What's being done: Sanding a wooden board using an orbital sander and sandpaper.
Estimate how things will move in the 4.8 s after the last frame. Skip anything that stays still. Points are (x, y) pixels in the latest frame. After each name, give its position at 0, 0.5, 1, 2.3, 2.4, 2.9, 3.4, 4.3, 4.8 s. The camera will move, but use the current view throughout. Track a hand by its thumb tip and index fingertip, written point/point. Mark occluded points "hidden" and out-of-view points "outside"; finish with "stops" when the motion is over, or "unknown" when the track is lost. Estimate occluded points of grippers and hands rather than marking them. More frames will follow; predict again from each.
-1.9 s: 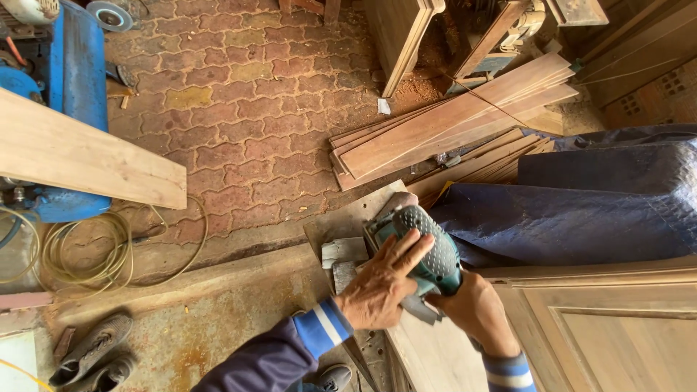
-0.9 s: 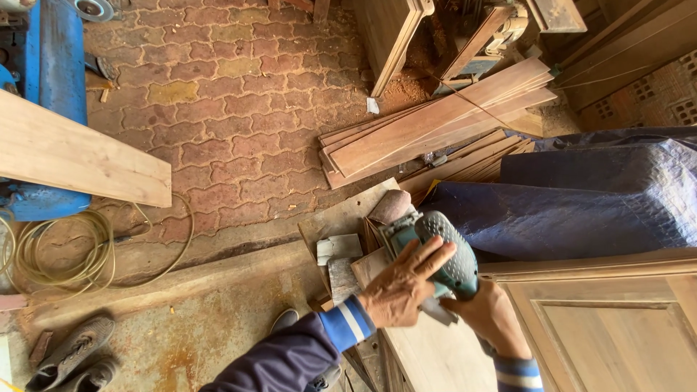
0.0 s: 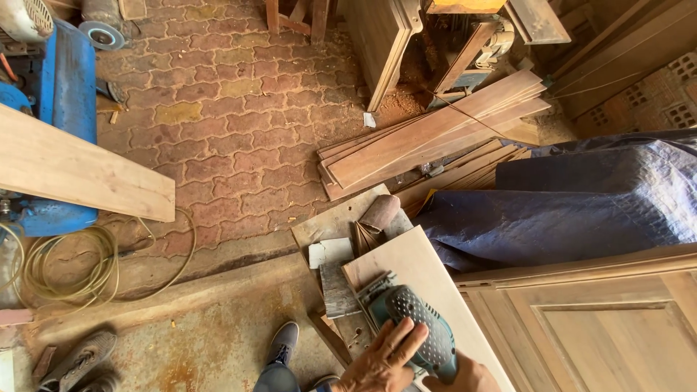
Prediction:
teal orbital sander: (412, 324) (426, 257) (404, 245) (442, 230) (440, 226) (484, 318) outside (435, 268) (424, 226)
left hand: (412, 374)/(398, 370) (405, 296)/(402, 299) (392, 286)/(394, 285) (418, 259)/(412, 260) (417, 255)/(412, 258) (464, 362)/(456, 363) outside (416, 309)/(409, 312) (401, 261)/(401, 266)
right hand: (430, 384)/(440, 361) (440, 304)/(451, 298) (424, 287)/(435, 284) (445, 268)/(459, 271) (445, 265)/(459, 267) (489, 367)/(504, 358) outside (443, 308)/(459, 303) (436, 265)/(450, 274)

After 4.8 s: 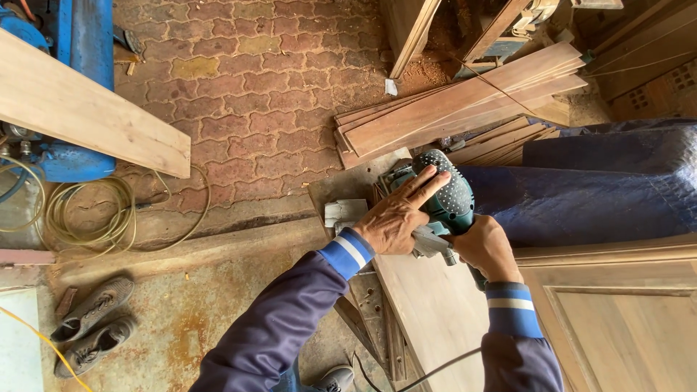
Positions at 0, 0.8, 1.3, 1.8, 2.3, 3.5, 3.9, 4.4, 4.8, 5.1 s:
teal orbital sander: (435, 193) (469, 366) (487, 378) (437, 232) (394, 212) (418, 238) (462, 343) outside outside (484, 333)
left hand: (408, 227)/(407, 231) outside outside (413, 274)/(405, 276) (363, 257)/(360, 261) (393, 282)/(392, 283) outside outside outside (485, 385)/(467, 366)
right hand: (444, 234)/(458, 244) outside outside (443, 278)/(460, 272) (402, 257)/(421, 255) (422, 284)/(441, 277) outside unknown

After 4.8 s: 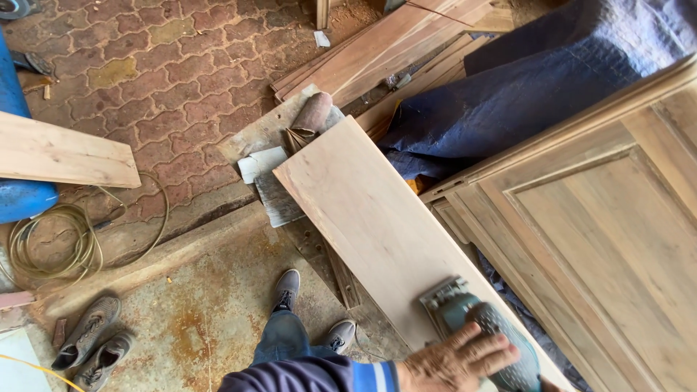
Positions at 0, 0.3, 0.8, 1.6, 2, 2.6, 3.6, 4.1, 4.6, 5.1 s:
teal orbital sander: (484, 335) (416, 246) (367, 143) (476, 323) (422, 261) (350, 112) (482, 307) (542, 376) outside hidden
gray square sandpaper sheet: hidden hidden hidden hidden hidden hidden hidden (432, 331) (436, 363) outside
left hand: outside/(507, 364) (409, 287)/(396, 276) (344, 183)/(339, 188) (473, 379)/(478, 357) (412, 311)/(404, 301) (327, 151)/(320, 159) (476, 376)/(462, 360) (424, 343)/(431, 332) (421, 381)/(434, 363) outside/(415, 380)

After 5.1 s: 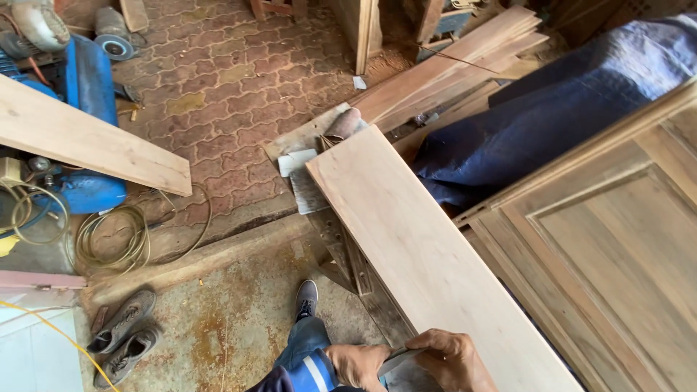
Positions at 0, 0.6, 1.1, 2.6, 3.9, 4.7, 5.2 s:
gray square sandpaper sheet: (401, 371) (340, 194) (349, 211) (341, 213) (373, 253) (296, 116) (327, 133)
folded pale sandpaper sheet: hidden (421, 240) (417, 227) (401, 203) (350, 145) (412, 249) (389, 256)
left hand: (396, 388)/(417, 360) (331, 207)/(340, 187) (351, 234)/(359, 200) (354, 223)/(352, 205) (384, 274)/(382, 254) (300, 118)/(297, 104) (327, 145)/(334, 122)
right hand: (418, 361)/(409, 345) (422, 259)/(420, 252) (400, 240)/(409, 217) (395, 223)/(381, 198) (349, 175)/(340, 152) (389, 256)/(392, 234) (383, 271)/(379, 242)

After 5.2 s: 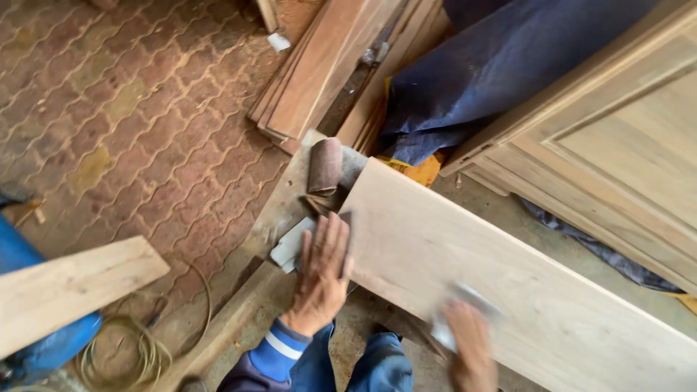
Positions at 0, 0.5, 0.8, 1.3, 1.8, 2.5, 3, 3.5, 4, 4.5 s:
gray square sandpaper sheet: (335, 242) (338, 254) (337, 254) (339, 250) (343, 249) (344, 249) (340, 249) (462, 282) (361, 236) (388, 260)
folded pale sandpaper sheet: (463, 316) (430, 245) (556, 303) (641, 381) (586, 366) (570, 379) outside outside outside hidden
left hand: (344, 258)/(335, 221) (355, 284)/(356, 243) (359, 284)/(356, 242) (360, 281)/(358, 240) (362, 279)/(360, 238) (364, 280)/(360, 239) (357, 277)/(353, 236) (477, 316)/(496, 286) (407, 242)/(382, 210) (409, 282)/(405, 244)
right hand: (464, 334)/(444, 305) (442, 279)/(427, 240) (522, 312)/(544, 288) (592, 349)/(600, 329) (536, 349)/(546, 335) (534, 362)/(559, 361) outside outside outside outside/(670, 379)

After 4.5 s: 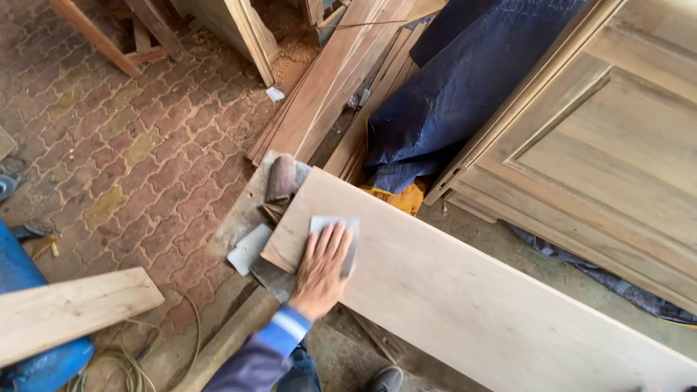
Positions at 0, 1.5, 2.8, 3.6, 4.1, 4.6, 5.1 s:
gray square sandpaper sheet: (333, 242) (300, 259) (291, 263) (264, 193) (302, 261) (309, 251) (307, 237)
folded pale sandpaper sheet: hidden (314, 177) (471, 251) (326, 194) (340, 190) (333, 182) (335, 175)
left hand: (353, 263)/(348, 227) (303, 285)/(312, 256) (281, 289)/(302, 253) (272, 213)/(276, 188) (297, 274)/(313, 249) (328, 281)/(321, 244) (333, 252)/(315, 221)
right hand: (624, 389)/(635, 369) (323, 192)/(313, 162) (473, 280)/(463, 244) (315, 207)/(312, 179) (342, 203)/(335, 177) (341, 200)/(321, 170) (346, 192)/(320, 167)

